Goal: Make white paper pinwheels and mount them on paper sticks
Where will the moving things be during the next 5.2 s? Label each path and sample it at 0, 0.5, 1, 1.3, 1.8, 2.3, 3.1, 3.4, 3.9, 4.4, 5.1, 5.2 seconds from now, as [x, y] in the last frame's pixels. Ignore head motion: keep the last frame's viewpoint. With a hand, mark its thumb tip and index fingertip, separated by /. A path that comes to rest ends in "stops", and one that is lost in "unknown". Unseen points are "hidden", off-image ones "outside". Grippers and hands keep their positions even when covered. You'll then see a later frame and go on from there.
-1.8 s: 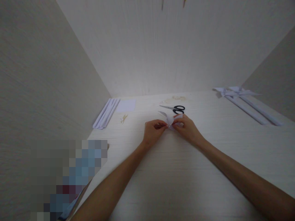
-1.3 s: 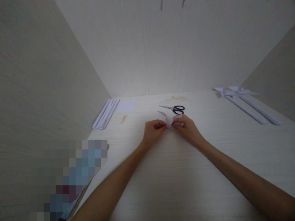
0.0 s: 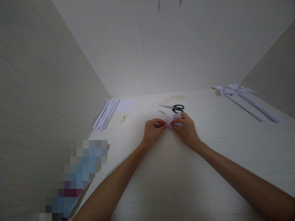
white paper pinwheel head: [169, 122] [169, 122] [168, 122] [168, 122] [170, 115] [167, 120] [168, 121] stops
left hand: [169, 126]/[166, 125] [168, 126]/[166, 125] [167, 126]/[165, 123] [168, 125]/[166, 123] [157, 119]/[156, 113] [169, 126]/[166, 118] [169, 127]/[166, 121] [170, 127]/[165, 124] [170, 128]/[166, 125] [169, 127]/[168, 124] stops
right hand: [172, 123]/[170, 124] [171, 124]/[169, 126] [170, 124]/[169, 125] [170, 124]/[169, 125] [176, 118]/[175, 117] [172, 123]/[170, 123] [171, 126]/[170, 125] stops

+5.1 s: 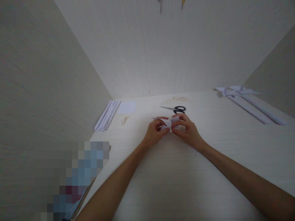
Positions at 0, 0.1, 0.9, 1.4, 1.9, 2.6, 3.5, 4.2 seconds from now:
white paper pinwheel head: [169, 124] [169, 124] [169, 123] [169, 122] [174, 119] [179, 127] [176, 125] [172, 122]
left hand: [170, 130]/[171, 126] [170, 130]/[171, 126] [170, 129]/[170, 126] [163, 123]/[163, 122] [164, 121]/[163, 121] [173, 133]/[171, 123] [168, 127]/[165, 119] [164, 123]/[165, 118]
right hand: [172, 129]/[172, 128] [172, 129]/[172, 129] [172, 128]/[172, 128] [175, 125]/[174, 124] [180, 120]/[178, 120] [177, 126]/[170, 125] [176, 124]/[176, 120] [178, 120]/[179, 119]

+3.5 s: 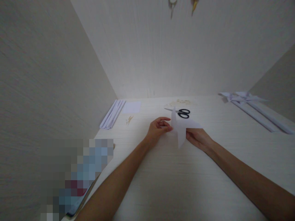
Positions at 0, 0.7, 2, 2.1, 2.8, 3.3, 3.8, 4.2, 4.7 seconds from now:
white paper pinwheel head: [180, 127] [176, 124] [176, 122] [176, 122] [174, 125] [174, 125] [174, 127] stops
left hand: [173, 129]/[170, 121] [168, 125]/[170, 120] [171, 128]/[174, 119] [171, 128]/[174, 119] [171, 126]/[173, 123] [170, 128]/[173, 129] [169, 127]/[174, 126] [171, 130]/[176, 131] [171, 130]/[173, 134]
right hand: [181, 127]/[181, 122] [183, 123]/[184, 121] [183, 127]/[179, 127] [182, 128]/[178, 127] [181, 127]/[179, 127] [181, 127]/[180, 128] [181, 127]/[179, 128] [181, 125]/[179, 125] [182, 127]/[178, 127]

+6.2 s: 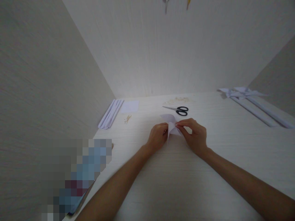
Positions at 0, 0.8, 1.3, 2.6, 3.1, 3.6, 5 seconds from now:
white paper pinwheel head: [172, 125] [170, 124] [170, 124] [167, 123] stops
left hand: [168, 131]/[173, 135] [168, 130]/[172, 133] [168, 130]/[172, 133] [169, 126]/[175, 128] [172, 129]/[171, 135] [171, 126]/[168, 134] [171, 128]/[172, 127]
right hand: [178, 126]/[176, 126] [181, 128]/[174, 124] [180, 128]/[173, 125] [176, 130]/[174, 124] [174, 130]/[175, 128] [174, 133]/[172, 130] [181, 125]/[177, 125]

